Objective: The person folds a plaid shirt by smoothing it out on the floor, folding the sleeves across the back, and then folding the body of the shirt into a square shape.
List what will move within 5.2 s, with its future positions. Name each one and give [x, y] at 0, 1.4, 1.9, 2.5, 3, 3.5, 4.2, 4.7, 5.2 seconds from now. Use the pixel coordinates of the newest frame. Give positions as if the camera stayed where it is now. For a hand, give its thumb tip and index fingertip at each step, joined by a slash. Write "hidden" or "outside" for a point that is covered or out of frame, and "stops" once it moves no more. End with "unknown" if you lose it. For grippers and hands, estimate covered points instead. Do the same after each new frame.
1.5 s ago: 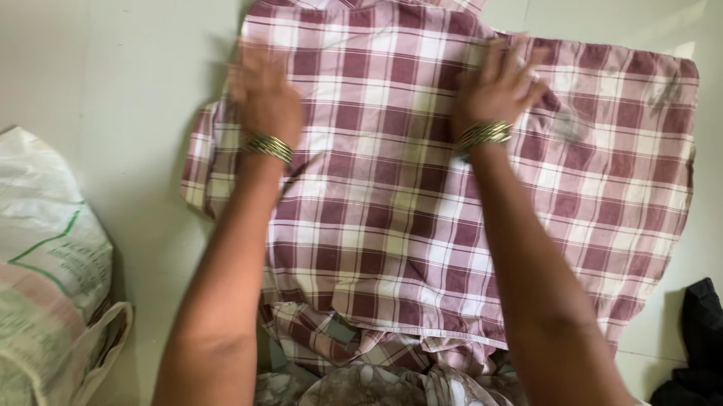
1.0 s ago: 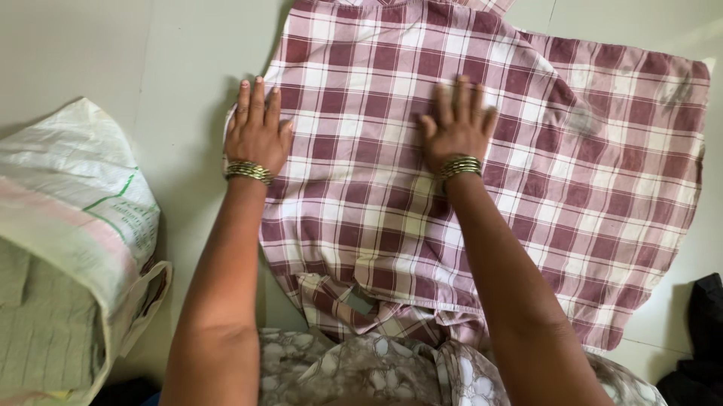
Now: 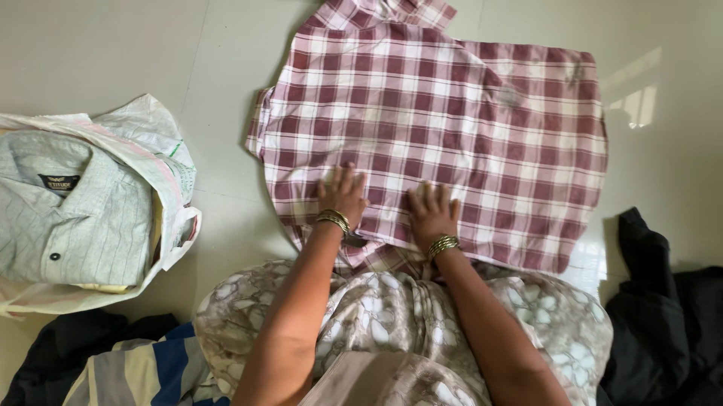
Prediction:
maroon and white plaid shirt: [427, 141] [436, 145] [430, 143] [428, 144] [433, 126] [439, 107] stops
left hand: [362, 198]/[358, 171] [334, 262]/[337, 253] [321, 250]/[308, 226] [315, 237]/[316, 226] [303, 204]/[309, 197] [312, 135]/[311, 126] [300, 137]/[286, 136] [315, 167]/[315, 171] [305, 149]/[300, 153]
right hand: [413, 211]/[416, 184] [534, 257]/[540, 252] [535, 259]/[536, 252] [557, 250]/[561, 252] [607, 218]/[605, 212] [609, 173]/[614, 171] [563, 193]/[576, 202] [558, 197]/[570, 205] [615, 191]/[621, 184]

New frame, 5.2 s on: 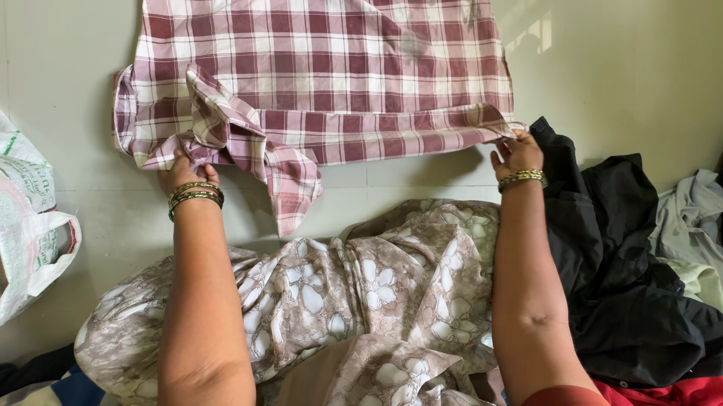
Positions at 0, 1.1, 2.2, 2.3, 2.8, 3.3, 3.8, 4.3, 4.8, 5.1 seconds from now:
maroon and white plaid shirt: [319, 73] [317, 74] [332, 87] [333, 90] [322, 82] [323, 79] [324, 79] [315, 85] [317, 87] [323, 88]
left hand: [178, 149]/[175, 154] [182, 156]/[186, 175] [67, 53]/[32, 42] [87, 60]/[49, 50] [202, 171]/[174, 156] [165, 152]/[134, 121] [119, 131]/[123, 129] [125, 167]/[120, 163] [172, 120]/[163, 113] [140, 175]/[127, 162]
right hand: [510, 141]/[513, 134] [495, 145]/[510, 147] [420, 193]/[432, 153] [419, 193]/[432, 153] [416, 192]/[427, 151] [418, 194]/[428, 151] [419, 194]/[430, 149] [426, 199]/[438, 151] stops

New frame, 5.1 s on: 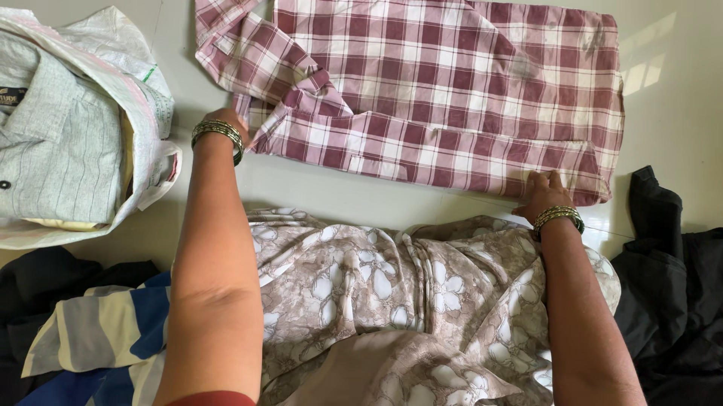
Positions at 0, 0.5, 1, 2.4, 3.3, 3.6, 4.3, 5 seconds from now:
left hand: [254, 139]/[246, 126] [248, 137]/[236, 134] [374, 145]/[374, 135] [437, 158]/[419, 126] [429, 145]/[414, 115] [446, 167]/[444, 138] [349, 145]/[317, 134] [329, 134]/[275, 121]
right hand: [513, 215]/[533, 174] [518, 207]/[535, 170] [371, 166]/[372, 145] [562, 154]/[593, 152] [571, 150]/[603, 149] [457, 162]/[466, 133] [483, 153]/[509, 139] [529, 147]/[562, 139]

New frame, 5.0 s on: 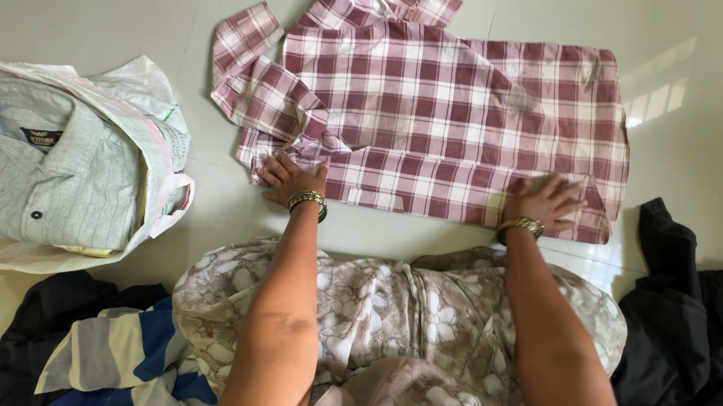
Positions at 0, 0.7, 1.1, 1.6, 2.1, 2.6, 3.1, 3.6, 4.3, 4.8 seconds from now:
maroon and white plaid shirt: [441, 124] [437, 145] [429, 143] [420, 138] [403, 143] [409, 161] [404, 160] [415, 164] [432, 135] [429, 134]
left hand: [328, 164]/[276, 152] [264, 130]/[262, 130] [272, 80]/[274, 66] [201, 29]/[191, 10] [358, 158]/[365, 160] [306, 132]/[304, 126] [339, 195]/[330, 182] [337, 145]/[329, 133] [336, 134]/[329, 142] [301, 158]/[296, 149]
right hand: [521, 177]/[555, 169] [427, 218]/[436, 191] [423, 220]/[430, 191] [426, 216]/[432, 188] [420, 210]/[455, 161] [489, 121]/[492, 127] outside outside [540, 217]/[547, 214] [541, 210]/[535, 199]

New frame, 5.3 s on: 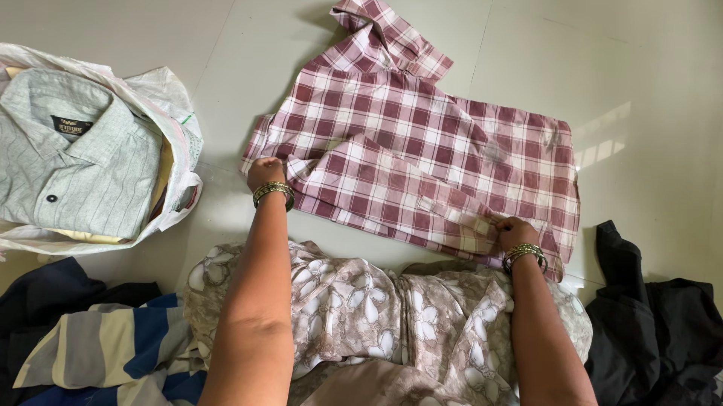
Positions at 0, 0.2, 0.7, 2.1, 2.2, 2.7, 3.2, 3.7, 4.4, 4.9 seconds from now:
left hand: [278, 162]/[275, 162] [295, 159]/[277, 155] [270, 161]/[276, 158] [302, 155]/[305, 154] [325, 176]/[325, 178] [364, 182]/[359, 171] [394, 204]/[387, 179] [345, 175]/[320, 161] [339, 158]/[324, 136] [402, 187]/[394, 165]
right hand: [501, 232]/[499, 226] [503, 233]/[501, 227] [506, 235]/[503, 230] [519, 227]/[517, 222] [525, 224]/[521, 218] [490, 196]/[508, 199] [396, 211]/[404, 188] [461, 194]/[485, 187] [430, 186]/[447, 169] [397, 209]/[403, 187]

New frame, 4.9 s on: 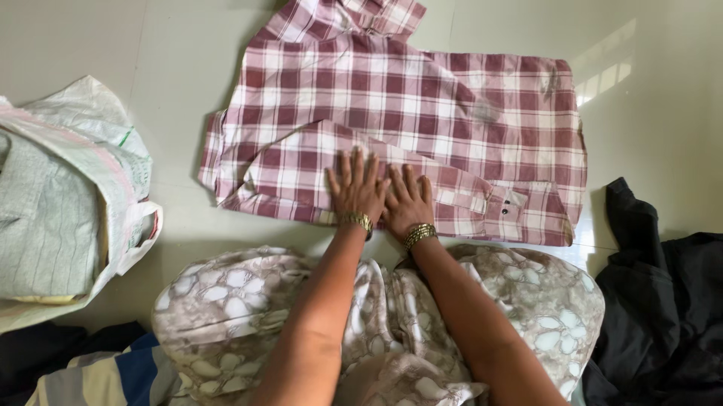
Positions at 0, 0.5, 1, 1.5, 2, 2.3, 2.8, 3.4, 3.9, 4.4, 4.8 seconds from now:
maroon and white plaid shirt: [398, 133] [391, 136] [387, 138] [393, 145] [385, 156] [382, 155] [373, 152] [379, 155] [381, 152] [383, 152] [387, 148]
left hand: [384, 174]/[372, 149] [317, 172]/[288, 155] [338, 177]/[311, 154] [302, 162]/[279, 148] [325, 152]/[307, 136] [391, 155]/[375, 129] [402, 149]/[401, 125] [407, 155]/[407, 128] [409, 155]/[409, 129] [410, 154]/[407, 137] [402, 132]/[406, 125]
right hand: [381, 200]/[386, 173] [443, 178]/[464, 159] [435, 183]/[456, 165] [445, 174]/[457, 165] [437, 173]/[440, 151] [431, 165]/[445, 140] [457, 130]/[462, 117] [556, 81]/[556, 77] [555, 85]/[550, 79] [548, 77]/[558, 82] [498, 97]/[492, 90]

